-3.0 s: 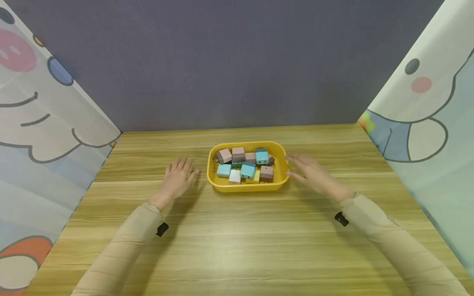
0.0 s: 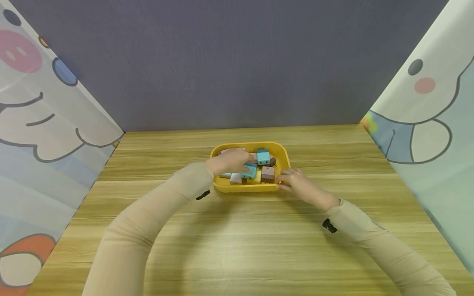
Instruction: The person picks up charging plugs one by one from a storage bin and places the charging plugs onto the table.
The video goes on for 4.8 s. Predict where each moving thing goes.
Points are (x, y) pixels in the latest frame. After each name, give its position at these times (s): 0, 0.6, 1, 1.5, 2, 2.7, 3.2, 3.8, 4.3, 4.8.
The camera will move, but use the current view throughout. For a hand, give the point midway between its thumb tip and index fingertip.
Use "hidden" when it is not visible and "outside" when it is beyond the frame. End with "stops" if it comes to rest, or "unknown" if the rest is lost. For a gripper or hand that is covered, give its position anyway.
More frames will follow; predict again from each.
blue charging plug: (250, 172) (252, 172) (252, 172) (247, 169) (236, 163) (220, 151) (208, 148) (202, 151) (200, 155) (200, 158)
left hand: (252, 170) (255, 177) (254, 177) (249, 173) (237, 168) (219, 153) (207, 149) (200, 152) (199, 156) (199, 159)

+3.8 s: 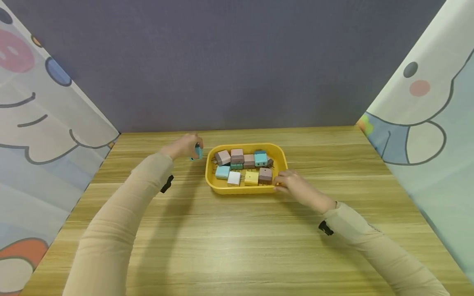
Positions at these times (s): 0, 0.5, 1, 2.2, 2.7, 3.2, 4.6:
blue charging plug: (199, 152) (197, 156) (197, 159) stops
left hand: (197, 153) (196, 157) (196, 160) (196, 163) (197, 161) (200, 152) (225, 154)

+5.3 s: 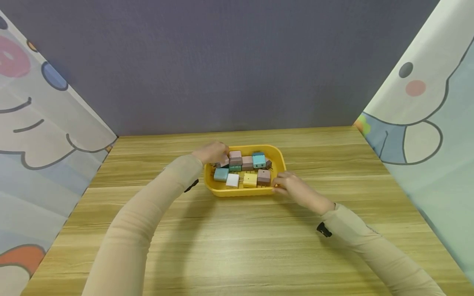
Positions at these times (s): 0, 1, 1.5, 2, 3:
pink charging plug: (224, 161) (223, 161) (223, 160) (221, 158) (208, 153)
left hand: (226, 160) (225, 161) (225, 159) (223, 155) (210, 149)

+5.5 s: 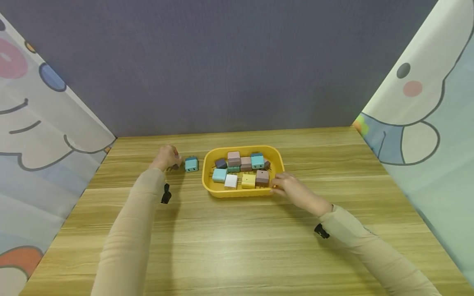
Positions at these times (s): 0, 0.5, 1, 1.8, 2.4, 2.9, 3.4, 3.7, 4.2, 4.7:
left hand: (174, 158) (175, 159) (176, 161) (175, 159) (183, 155) (193, 148) (207, 144) (216, 144) (228, 146) (233, 153)

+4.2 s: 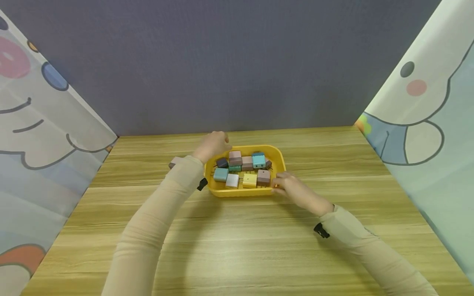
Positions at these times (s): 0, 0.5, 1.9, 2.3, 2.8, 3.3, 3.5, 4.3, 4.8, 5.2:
pink charging plug: (236, 157) (236, 157) (238, 160) (238, 160) (238, 160) (235, 160) (234, 160) (228, 155) (219, 153) (212, 151)
left hand: (229, 145) (234, 152) (240, 152) (240, 153) (241, 153) (241, 155) (240, 153) (230, 151) (221, 149) (215, 143)

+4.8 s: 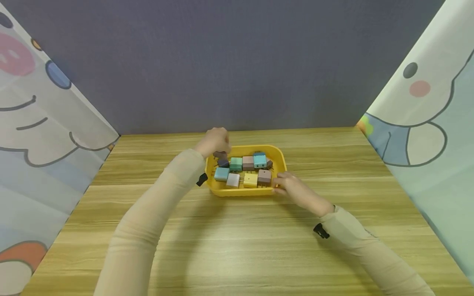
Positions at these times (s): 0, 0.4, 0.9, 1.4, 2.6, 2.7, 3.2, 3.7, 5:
pink charging plug: (221, 152) (214, 150) (200, 147) (187, 146) (166, 153) (166, 153) (164, 157) (164, 162) (167, 163)
left hand: (223, 149) (217, 142) (201, 140) (186, 141) (164, 146) (163, 147) (161, 151) (160, 155) (163, 158)

